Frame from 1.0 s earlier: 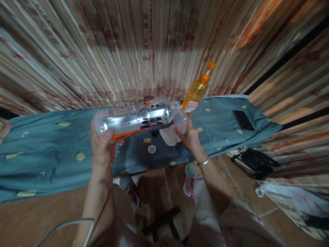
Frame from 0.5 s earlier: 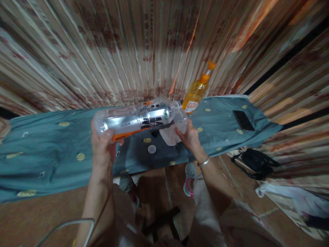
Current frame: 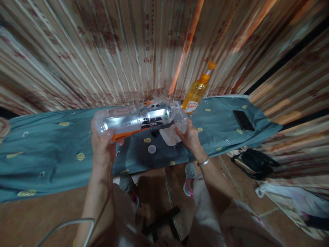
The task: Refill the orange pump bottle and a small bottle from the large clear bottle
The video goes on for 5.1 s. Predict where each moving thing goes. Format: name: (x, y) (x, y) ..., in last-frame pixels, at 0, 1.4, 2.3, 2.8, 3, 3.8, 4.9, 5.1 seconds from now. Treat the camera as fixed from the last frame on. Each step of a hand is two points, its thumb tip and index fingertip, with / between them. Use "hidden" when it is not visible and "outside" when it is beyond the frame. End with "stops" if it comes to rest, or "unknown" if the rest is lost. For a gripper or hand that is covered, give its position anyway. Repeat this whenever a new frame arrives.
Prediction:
left hand: (116, 129)/(110, 117) (115, 129)/(109, 119) (114, 130)/(108, 115) (114, 130)/(109, 115) (114, 130)/(109, 115) (115, 130)/(109, 115) (115, 129)/(104, 109) (115, 130)/(103, 108)

